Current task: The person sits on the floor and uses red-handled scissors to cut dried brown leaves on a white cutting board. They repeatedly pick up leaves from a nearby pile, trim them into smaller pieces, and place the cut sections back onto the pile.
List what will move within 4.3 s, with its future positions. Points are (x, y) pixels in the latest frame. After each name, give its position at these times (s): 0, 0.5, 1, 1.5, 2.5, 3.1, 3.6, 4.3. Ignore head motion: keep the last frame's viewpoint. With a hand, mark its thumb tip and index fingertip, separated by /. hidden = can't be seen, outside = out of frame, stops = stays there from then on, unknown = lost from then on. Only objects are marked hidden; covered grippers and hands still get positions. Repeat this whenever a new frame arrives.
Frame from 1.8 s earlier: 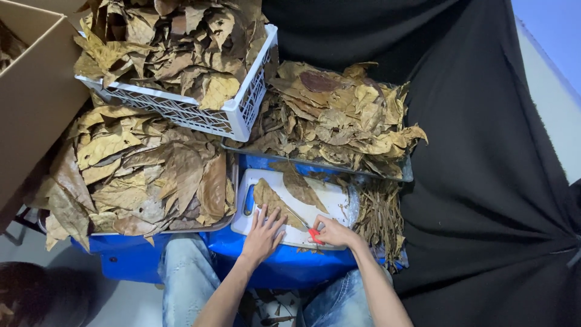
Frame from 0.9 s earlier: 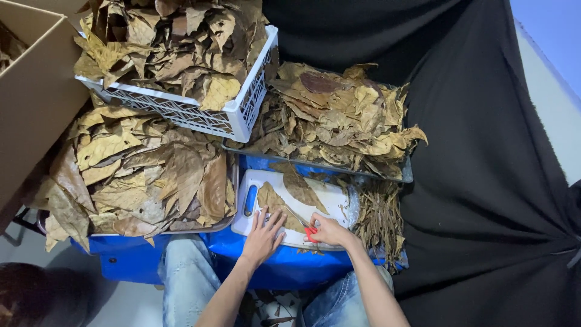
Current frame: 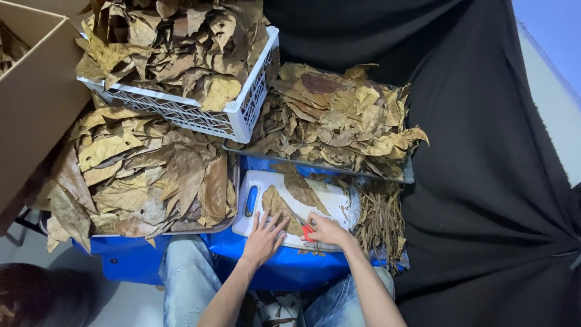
red-handled scissors: (304, 228) (305, 227) (302, 225) (303, 225) (303, 221) (307, 216) (303, 213) (307, 207)
tan dried leaf half: (280, 210) (280, 211) (283, 213) (283, 213) (284, 215) stops
right hand: (307, 239)/(309, 230) (310, 235)/(311, 230) (306, 232)/(307, 227) (307, 232)/(308, 226) (308, 231)/(308, 223) (311, 229)/(315, 214) (308, 215)/(312, 212) (387, 214)/(388, 217)

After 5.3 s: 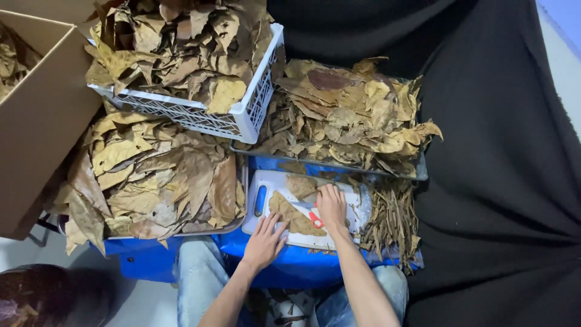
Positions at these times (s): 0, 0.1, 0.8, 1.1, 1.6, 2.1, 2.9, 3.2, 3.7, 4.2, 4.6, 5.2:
brown dried leaf half: (303, 188) (303, 190) (286, 212) (285, 211) (289, 208) (225, 181) (230, 178) (229, 178) (230, 174) (223, 184) stops
dark reddish-brown leaf: (329, 78) (329, 78) (329, 78) (329, 78) (329, 78) (329, 78) (329, 78) (329, 78) (329, 78) (329, 78) (331, 92) (337, 52)
left hand: (287, 238)/(287, 222) (286, 239)/(288, 221) (286, 235)/(288, 220) (283, 233)/(287, 220) (282, 215)/(282, 212) (231, 193)/(222, 192) (226, 189)/(227, 171) (225, 185)/(226, 168) (234, 185)/(235, 168) (286, 165)/(288, 156) (330, 126)/(325, 112) (328, 127)/(320, 112)
right hand: (320, 195)/(320, 194) (318, 195)/(316, 194) (300, 221)/(302, 213) (295, 226)/(301, 212) (296, 205)/(295, 194) (238, 196)/(231, 176) (234, 198)/(237, 178) (233, 193)/(237, 174) (240, 190)/(242, 176) (332, 136)/(333, 128) (336, 105)/(337, 96) (352, 60)/(349, 51)

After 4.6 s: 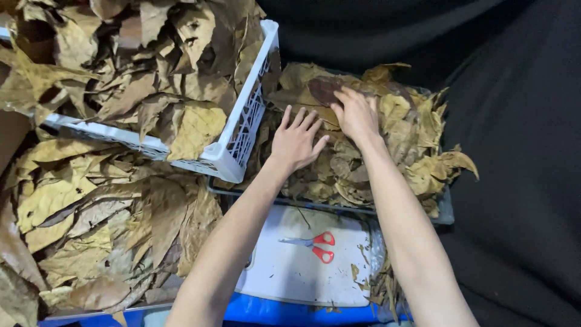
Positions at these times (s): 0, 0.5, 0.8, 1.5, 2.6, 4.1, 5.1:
red-handled scissors: (313, 243) (313, 243) (313, 243) (313, 243) (321, 235) (299, 264) (316, 259)
dark reddish-brown leaf: (328, 90) (338, 45) (300, 162) (288, 256) (263, 255) (256, 253) (270, 228)
left hand: (326, 138)/(320, 119) (324, 136)/(314, 115) (263, 156)/(281, 159) (276, 261)/(281, 247) (284, 262)/(285, 238) (281, 261)/(287, 240) (278, 261)/(283, 239)
right hand: (333, 106)/(335, 93) (357, 56)/(354, 44) (315, 176)/(322, 168) (278, 277)/(278, 266) (319, 241)/(321, 236) (300, 267)/(305, 260) (315, 262)/(317, 252)

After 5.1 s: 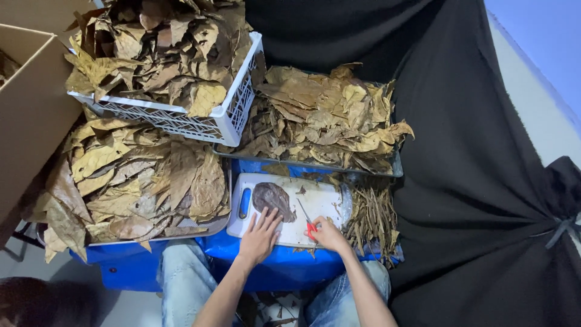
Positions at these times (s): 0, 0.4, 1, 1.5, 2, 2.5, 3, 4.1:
red-handled scissors: (309, 225) (309, 230) (304, 237) (303, 235) (304, 235) (301, 233) stops
left hand: (278, 233)/(282, 216) (281, 236)/(280, 218) (282, 242)/(281, 221) stops
right hand: (309, 235)/(310, 229) (312, 240)/(311, 233) (309, 244)/(309, 239) (308, 245)/(309, 236) (311, 247)/(310, 238) (306, 245)/(308, 234) stops

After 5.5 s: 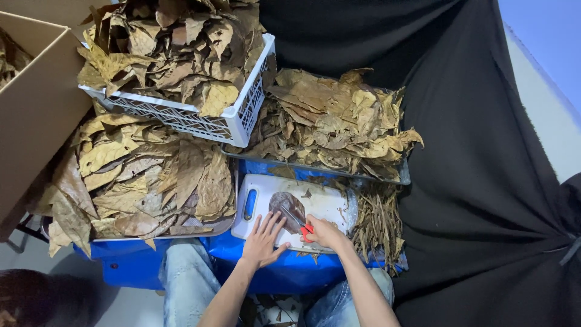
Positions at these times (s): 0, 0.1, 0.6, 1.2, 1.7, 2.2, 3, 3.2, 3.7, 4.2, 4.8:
red-handled scissors: (303, 228) (304, 228) (299, 225) (299, 226) (297, 222) (296, 222) (294, 219) (295, 219) (310, 213) (322, 226) (322, 240)
right hand: (306, 237)/(309, 228) (308, 237)/(310, 229) (301, 237)/(306, 226) (304, 235)/(309, 227) (301, 233)/(304, 224) (299, 233)/(303, 222) (293, 233)/(304, 220) (296, 231)/(303, 217) (307, 223)/(314, 211) (330, 238)/(325, 230) (327, 251)/(327, 249)

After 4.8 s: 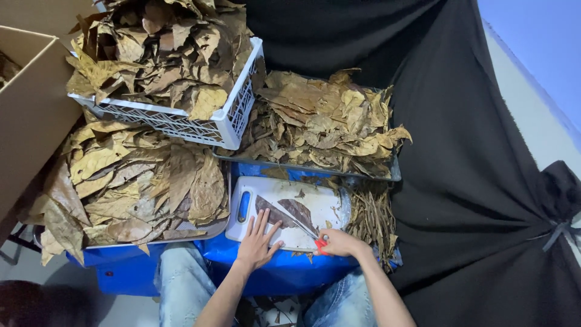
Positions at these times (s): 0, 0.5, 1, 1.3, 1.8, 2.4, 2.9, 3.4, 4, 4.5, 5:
red-handled scissors: (317, 239) (311, 236) (312, 237) (308, 235) (307, 236) (302, 232) (300, 231) (300, 228) (296, 226) stops
right hand: (322, 250)/(322, 248) (315, 249)/(316, 244) (320, 247)/(318, 242) (311, 248)/(313, 242) (312, 246)/(313, 242) (306, 243)/(307, 237) (304, 241)/(308, 235) (306, 237)/(305, 232) (302, 236)/(301, 227) (298, 234)/(298, 227) (298, 233)/(297, 226)

